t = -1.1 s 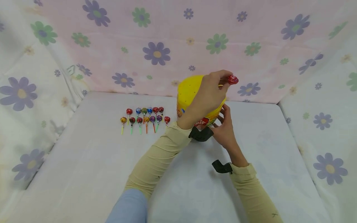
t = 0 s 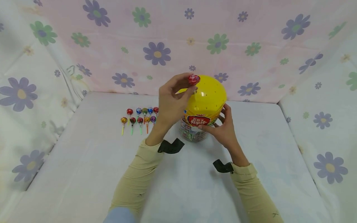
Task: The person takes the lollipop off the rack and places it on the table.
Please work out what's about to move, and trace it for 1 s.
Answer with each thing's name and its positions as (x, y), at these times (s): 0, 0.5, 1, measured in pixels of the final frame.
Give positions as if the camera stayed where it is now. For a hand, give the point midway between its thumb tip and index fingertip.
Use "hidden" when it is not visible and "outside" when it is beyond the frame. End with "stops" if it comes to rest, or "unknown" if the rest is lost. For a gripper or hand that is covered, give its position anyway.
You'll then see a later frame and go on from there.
red lollipop: (194, 80) (141, 103) (116, 119)
left hand: (190, 82) (138, 104) (113, 120)

